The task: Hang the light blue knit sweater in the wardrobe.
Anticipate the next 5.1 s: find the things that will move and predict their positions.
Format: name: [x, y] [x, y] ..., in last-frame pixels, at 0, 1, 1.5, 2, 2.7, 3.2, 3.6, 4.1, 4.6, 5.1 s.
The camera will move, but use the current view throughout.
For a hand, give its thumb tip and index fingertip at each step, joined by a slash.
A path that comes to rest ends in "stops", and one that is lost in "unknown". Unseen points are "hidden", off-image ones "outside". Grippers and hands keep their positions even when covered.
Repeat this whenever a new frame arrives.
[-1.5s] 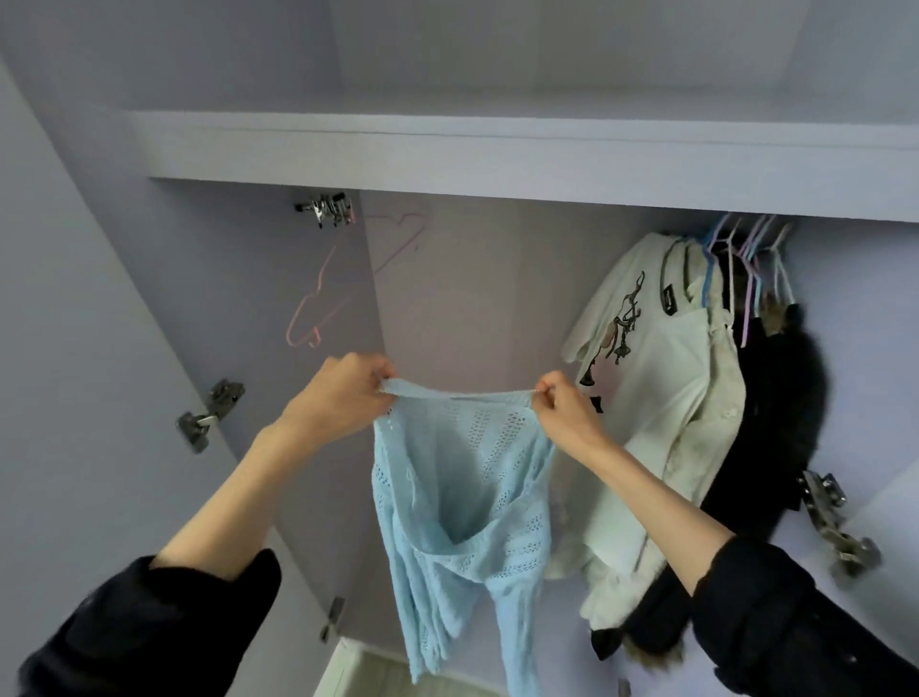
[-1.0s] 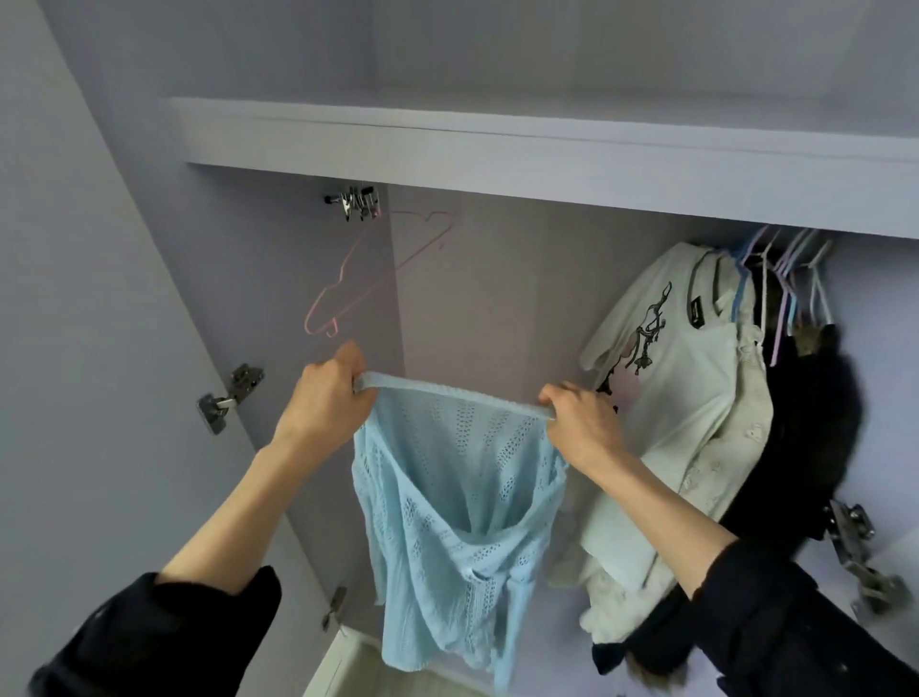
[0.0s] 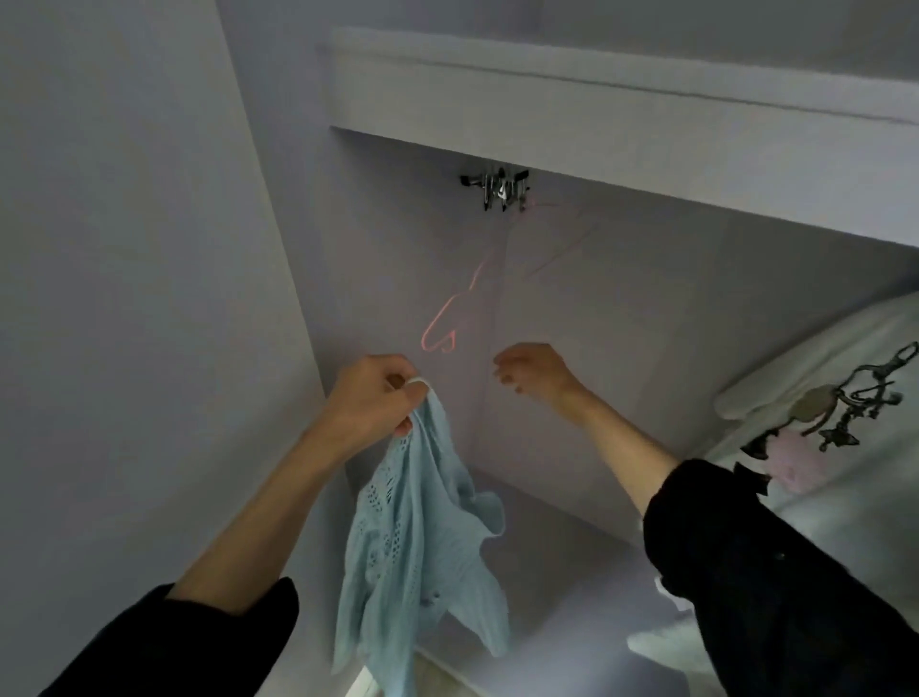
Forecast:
light blue knit sweater: [416, 532] [464, 536] outside outside outside outside outside outside outside outside
pink wire hanger: [503, 259] [618, 344] [729, 600] [724, 681] [684, 659] [616, 637] [697, 669] [637, 626] [657, 606] [653, 531]
left hand: [414, 384]/[422, 394] [448, 417]/[460, 413] [530, 554]/[534, 564] [488, 622]/[506, 624] [430, 583]/[485, 543] [570, 607]/[603, 544] [526, 552]/[566, 539] [653, 599]/[724, 636] [685, 582]/[668, 559] [643, 527]/[649, 518]
right hand: [501, 370]/[493, 366] [624, 342]/[613, 342] [780, 561]/[757, 613] [749, 626]/outside [741, 651]/[718, 694] [637, 616]/[618, 638] [744, 647]/outside [695, 631]/[672, 667] [751, 606]/[794, 671] outside

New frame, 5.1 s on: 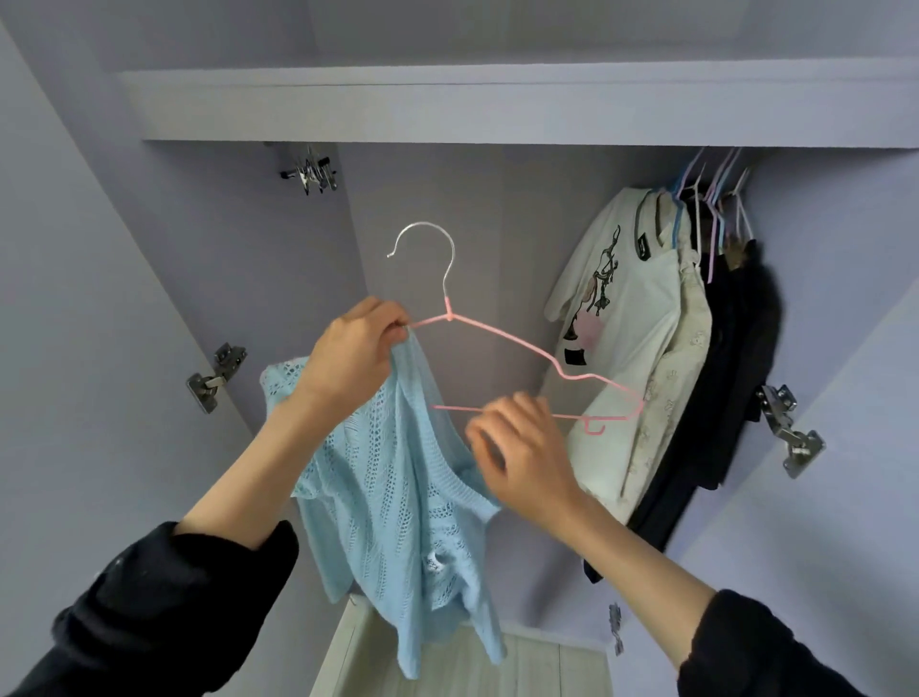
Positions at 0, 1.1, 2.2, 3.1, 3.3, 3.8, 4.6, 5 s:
light blue knit sweater: [395, 496] [392, 497] [434, 482] [432, 463] [440, 460] [470, 489] [439, 483] [432, 485]
pink wire hanger: [448, 362] [370, 367] [402, 354] [429, 322] [437, 333] [483, 325] [445, 334] [440, 347]
left hand: [392, 323]/[400, 322] [312, 337]/[322, 335] [346, 332]/[356, 336] [371, 303]/[380, 306] [372, 301]/[380, 310] [363, 324]/[370, 327] [338, 329]/[347, 333] [326, 334]/[337, 329]
right hand: [476, 418]/[475, 429] [554, 417]/[559, 425] [597, 374]/[608, 383] [530, 300]/[523, 275] [517, 302]/[510, 312] [560, 304]/[545, 305] [596, 335]/[583, 326] [582, 363]/[568, 349]

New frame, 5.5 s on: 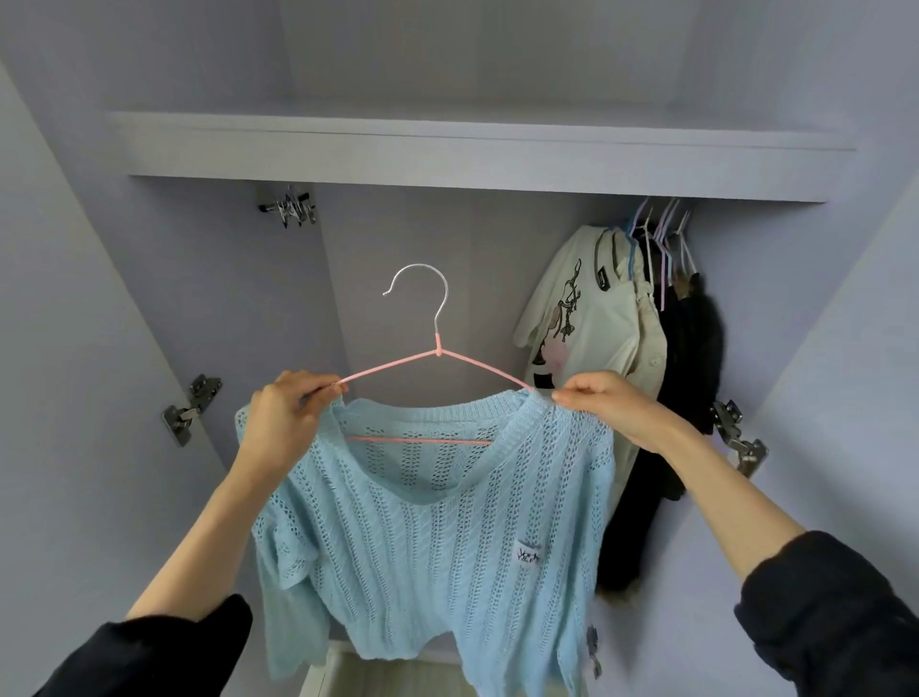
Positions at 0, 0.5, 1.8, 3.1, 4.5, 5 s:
light blue knit sweater: [438, 539] [426, 491] [457, 526] [554, 367] [582, 356] [582, 356]
pink wire hanger: [435, 391] [422, 363] [467, 374] [581, 253] [623, 245] hidden
left hand: [330, 383]/[342, 384] [313, 368]/[326, 368] [359, 362]/[372, 364] [476, 241]/[511, 175] [600, 417]/[614, 398] outside
right hand: [547, 395]/[550, 407] [580, 358]/[582, 366] [520, 355]/[517, 367] [591, 279]/[584, 261] [683, 436]/[668, 419] outside

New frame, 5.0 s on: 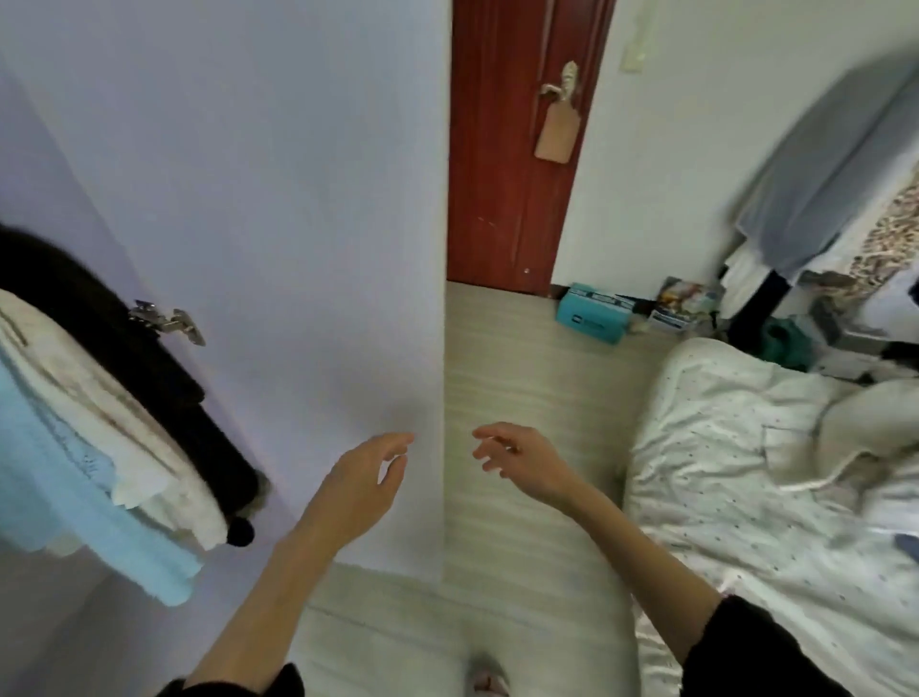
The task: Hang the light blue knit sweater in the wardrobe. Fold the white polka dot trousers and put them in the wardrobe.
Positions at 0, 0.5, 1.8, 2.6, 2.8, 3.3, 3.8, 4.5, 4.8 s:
left hand: [399, 455]/[413, 435] [771, 484]/[783, 479] outside outside outside outside outside outside outside
right hand: [485, 442]/[470, 435] [907, 532]/[879, 519] outside outside outside outside unknown

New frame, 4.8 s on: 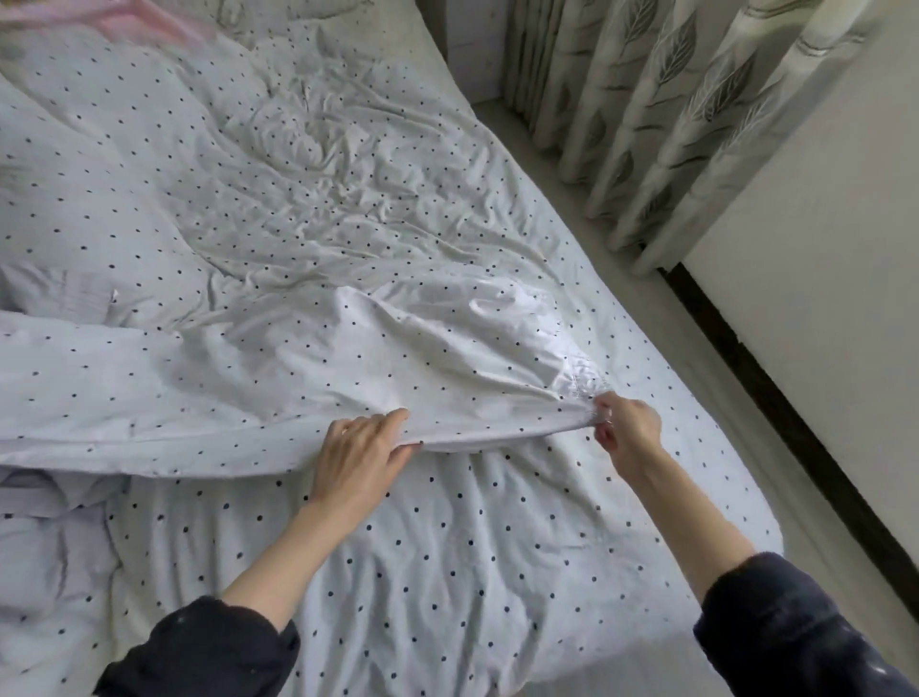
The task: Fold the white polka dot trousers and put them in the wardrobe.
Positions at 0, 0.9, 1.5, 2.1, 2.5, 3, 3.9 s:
white polka dot trousers: [316, 388] [441, 466] [425, 449] [435, 365] [441, 113] [391, 313] [496, 397]
left hand: [411, 456]/[404, 423] [628, 573]/[611, 550] [429, 334]/[427, 315] [396, 273]/[392, 277] outside [458, 334]/[486, 322] [572, 419]/[574, 417]
right hand: [596, 406]/[606, 410] [727, 449]/[756, 447] [565, 336]/[553, 314] [559, 242]/[589, 244] outside [686, 259]/[653, 265] [685, 375]/[677, 387]

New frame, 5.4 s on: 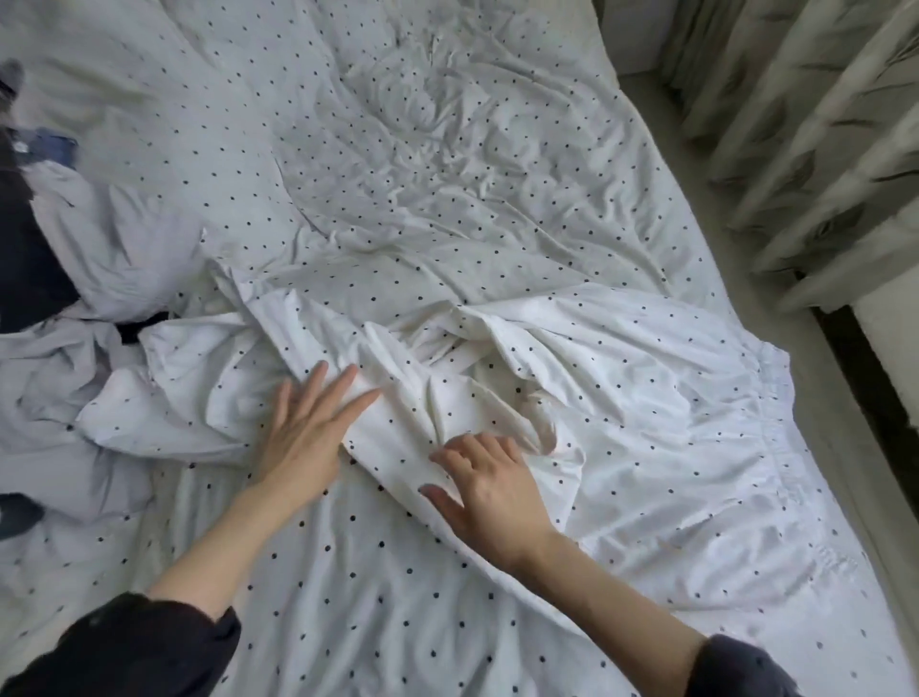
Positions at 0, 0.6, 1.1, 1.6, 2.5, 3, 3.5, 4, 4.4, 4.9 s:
white polka dot trousers: [495, 410] [428, 449] [412, 496] [372, 506] [265, 528] [284, 527] [262, 526] [324, 501] [318, 453] [77, 365]
left hand: [319, 441]/[372, 376] [187, 504]/[233, 487] outside/[155, 651] [92, 634]/[101, 606] outside [30, 640]/[37, 641] outside [124, 443]/[129, 406] [169, 383]/[165, 351] outside
right hand: [423, 494]/[439, 466] [458, 545]/[448, 543] [322, 637]/[300, 555] [205, 645]/[210, 616] [138, 657]/[150, 572] [145, 652]/[157, 578] [111, 650]/[121, 582] [227, 384]/[238, 340] [236, 322]/[249, 323] [30, 213]/[45, 211]

